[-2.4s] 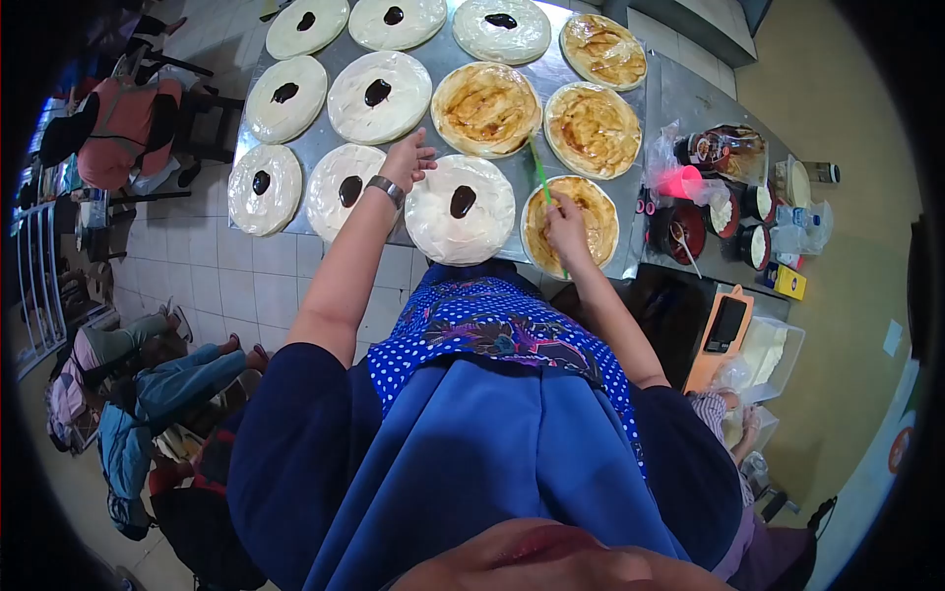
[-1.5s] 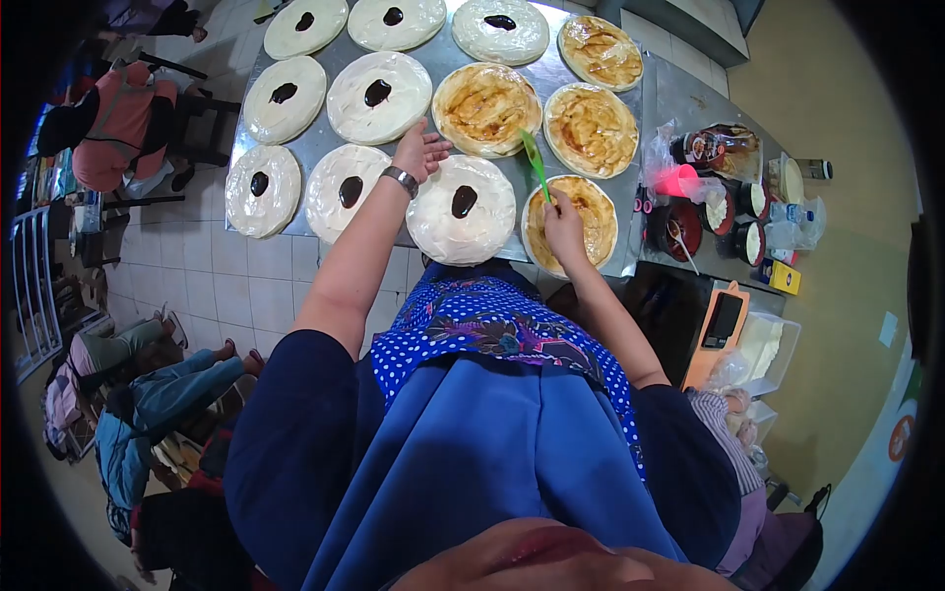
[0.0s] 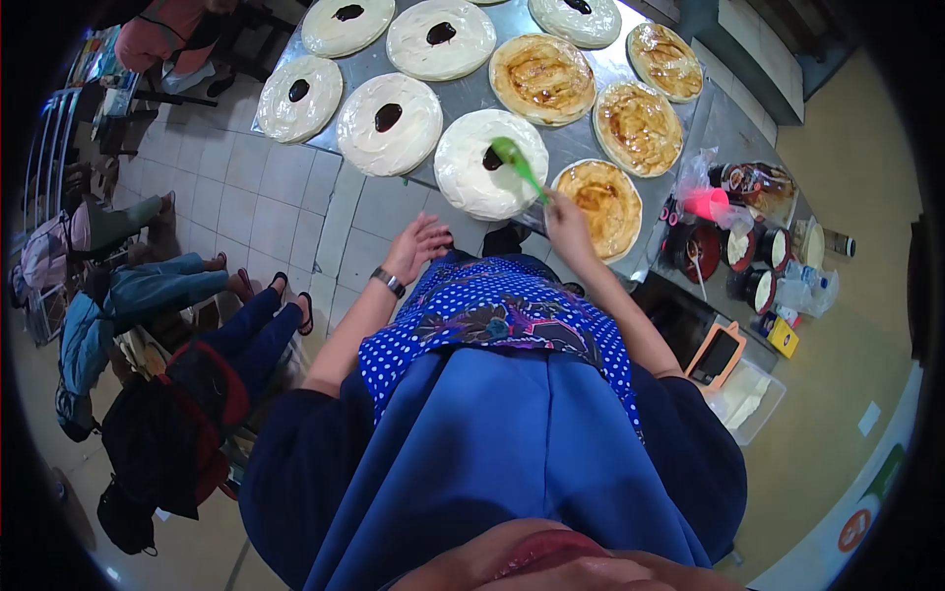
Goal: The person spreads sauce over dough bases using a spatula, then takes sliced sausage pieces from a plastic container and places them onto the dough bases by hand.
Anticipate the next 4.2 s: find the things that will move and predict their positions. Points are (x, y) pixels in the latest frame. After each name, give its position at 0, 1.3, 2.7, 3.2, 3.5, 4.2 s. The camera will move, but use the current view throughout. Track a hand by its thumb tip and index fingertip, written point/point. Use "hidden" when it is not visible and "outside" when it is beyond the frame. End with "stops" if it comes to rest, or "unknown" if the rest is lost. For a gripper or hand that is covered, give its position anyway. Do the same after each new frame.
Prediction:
green spatula: (532, 177) (503, 219) (550, 173) (521, 207) (516, 250) (555, 180)
left hand: (424, 215)/(438, 220) (412, 194)/(449, 207) stops
right hand: (549, 210)/(545, 192) (520, 254)/(514, 232) (564, 205)/(562, 179) (535, 238)/(534, 223) (534, 279)/(533, 263) (561, 207)/(563, 183)

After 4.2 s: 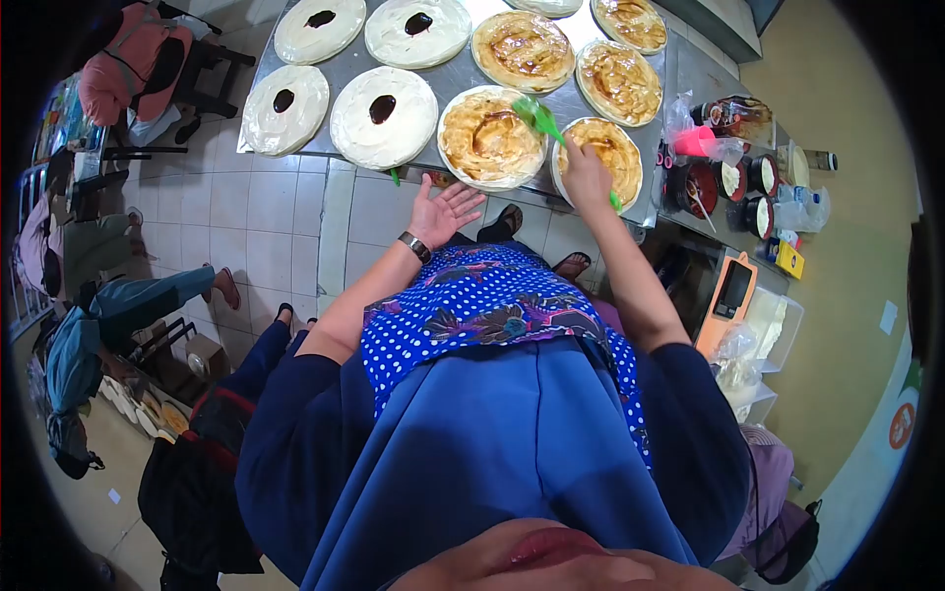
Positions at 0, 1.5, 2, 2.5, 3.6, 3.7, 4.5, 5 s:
green spatula: (561, 139) (545, 182) (499, 129) (538, 204) (555, 177) (519, 169) (545, 203) (440, 131)
left hand: (424, 174)/(465, 184) (409, 182)/(449, 185) (422, 178)/(462, 182) (422, 176)/(463, 182) (399, 185)/(437, 190) (404, 183)/(441, 188) (375, 195)/(408, 198) (330, 177)/(369, 167)
right hand: (572, 163)/(569, 140) (570, 194)/(558, 180) (526, 137)/(507, 123) (561, 224)/(559, 217) (570, 199)/(567, 182) (543, 180)/(537, 166) (562, 224)/(564, 213) (458, 154)/(462, 151)

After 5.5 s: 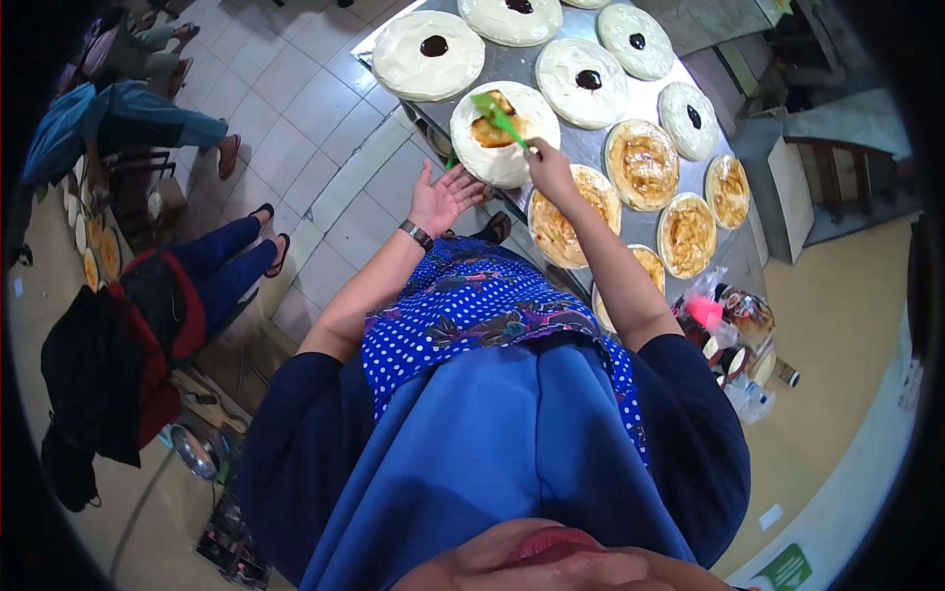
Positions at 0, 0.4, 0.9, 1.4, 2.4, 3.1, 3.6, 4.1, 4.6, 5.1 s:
green spatula: (515, 134) (597, 155) (544, 145) (524, 159) (550, 189) (482, 190) (550, 201) (560, 128) (508, 188) (561, 100)
left hand: (425, 158)/(465, 167) (416, 161)/(459, 167) (422, 169)/(462, 173) (413, 154)/(452, 166) (424, 152)/(460, 170) (416, 147)/(454, 164) (397, 153)/(438, 164) (414, 150)/(451, 167) (416, 138)/(453, 160) (389, 146)/(421, 158)
right hand: (531, 150)/(529, 144) (618, 175)/(607, 157) (560, 170)/(558, 155) (540, 185)/(537, 178) (562, 217)/(562, 202) (498, 207)/(496, 198) (566, 216)/(560, 198) (567, 151)/(566, 131) (532, 212)/(533, 205) (569, 105)/(567, 103)

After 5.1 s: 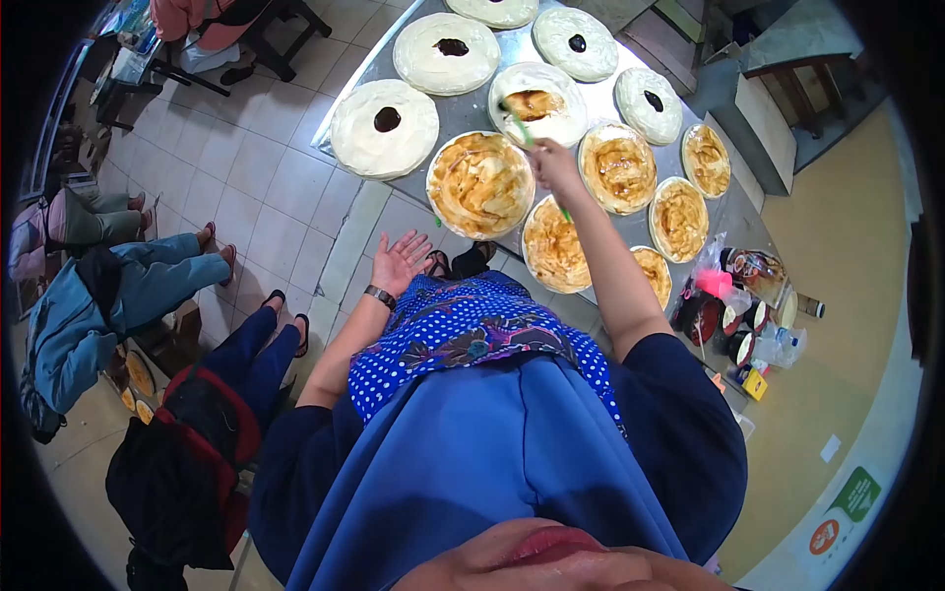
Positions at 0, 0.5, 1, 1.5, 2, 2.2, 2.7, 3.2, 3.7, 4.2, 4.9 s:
green spatula: (529, 139) (601, 160) (588, 121) (508, 138) (574, 170) (554, 124) (535, 150) (566, 160) (549, 108) (553, 161) (557, 101)
left hand: (385, 231)/(418, 231) (379, 230)/(409, 227) (370, 233)/(395, 237) (333, 205)/(350, 214) (318, 218)/(329, 229) (321, 220)/(330, 231) (334, 217)/(341, 227) (341, 207)/(347, 216) (336, 211)/(341, 222) (334, 216)/(337, 227) (315, 220)/(320, 232)
right hand: (538, 143)/(536, 139) (611, 174)/(608, 160) (596, 143)/(595, 128) (525, 147)/(524, 140) (583, 187)/(581, 174) (569, 146)/(563, 125) (555, 165)/(555, 157) (569, 180)/(573, 170) (553, 123)/(555, 109) (556, 186)/(559, 175) (559, 111)/(562, 107)

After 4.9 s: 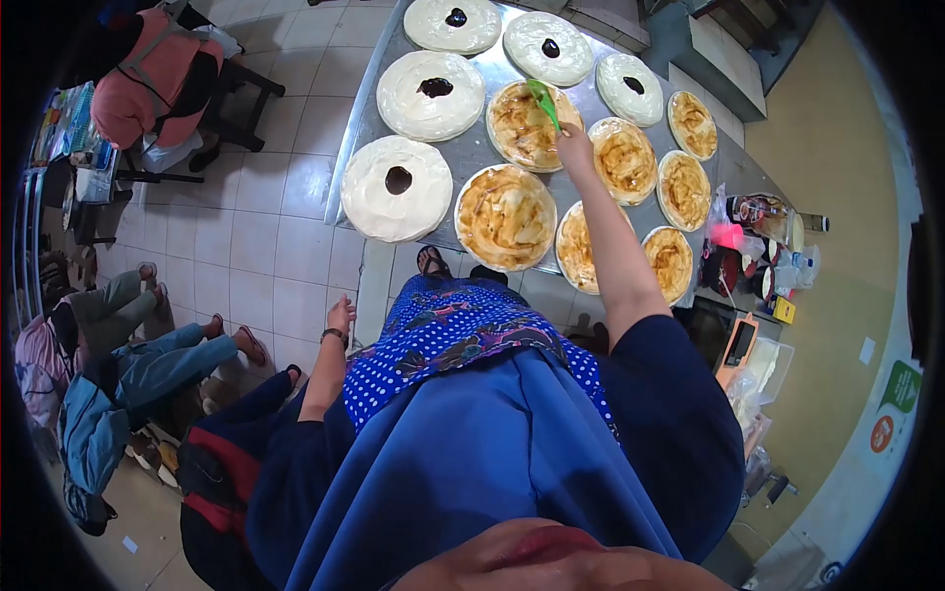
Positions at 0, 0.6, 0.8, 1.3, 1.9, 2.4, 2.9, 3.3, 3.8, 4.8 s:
green spatula: (554, 118) (570, 128) (590, 130) (467, 105) (442, 134) (442, 83) (443, 101) (468, 146) (425, 89) (457, 117)
left hand: (344, 292)/(352, 301) (346, 279)/(353, 287) (343, 272)/(349, 278) (337, 288)/(345, 295) (327, 311)/(337, 318) (326, 305)/(337, 308) (340, 323)/(351, 327) (345, 319)/(355, 321) (352, 330)/(363, 333) (355, 326)/(366, 330)
right hand: (559, 130)/(559, 123) (584, 143)/(576, 125) (592, 145)/(590, 129) (476, 122)/(479, 113) (458, 141)/(452, 130) (461, 96)/(446, 79) (457, 116)/(456, 106) (490, 157)/(482, 144) (442, 93)/(434, 84) (472, 123)/(466, 111)

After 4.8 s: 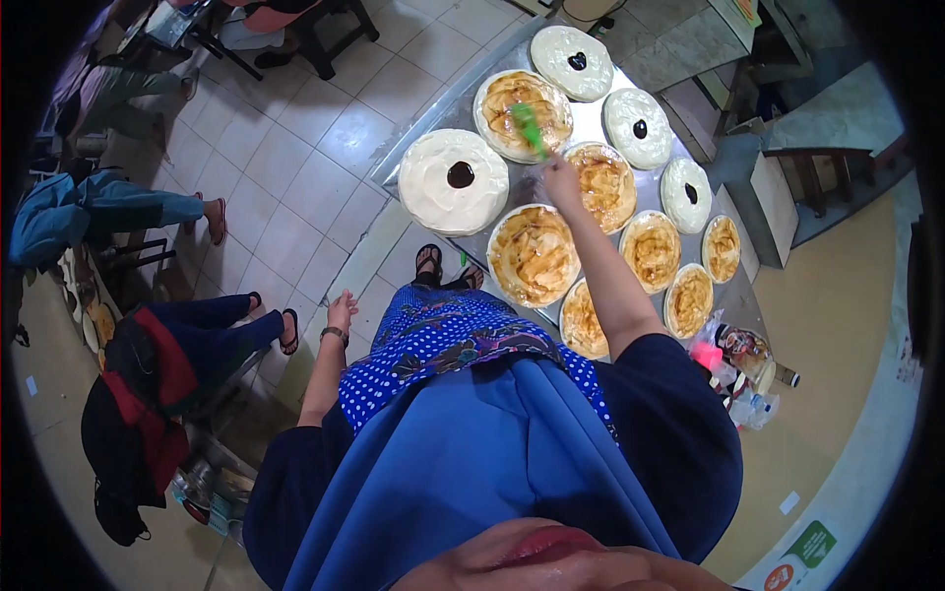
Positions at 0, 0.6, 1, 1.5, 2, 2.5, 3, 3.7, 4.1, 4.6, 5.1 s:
green spatula: (540, 148) (565, 175) (609, 164) (585, 134) (507, 189) (455, 199) (453, 192) (436, 230) (444, 175) (513, 209) (461, 264)
left hand: (346, 287)/(353, 295) (346, 292)/(354, 299) (345, 291)/(353, 297) (357, 292)/(363, 295) (389, 229)/(415, 228) (378, 225)/(412, 225) (376, 202)/(411, 213) (384, 219)/(422, 237) (372, 224)/(410, 232) (371, 199)/(415, 206) (357, 160)/(392, 171)
right hand: (551, 161)/(550, 147) (570, 181)/(562, 167) (620, 172)/(612, 161) (596, 151)/(594, 143) (526, 210)/(522, 198) (470, 210)/(465, 196) (479, 209)/(461, 188) (451, 244)/(450, 231) (454, 193)/(450, 180) (524, 225)/(520, 209) (477, 281)/(476, 267)

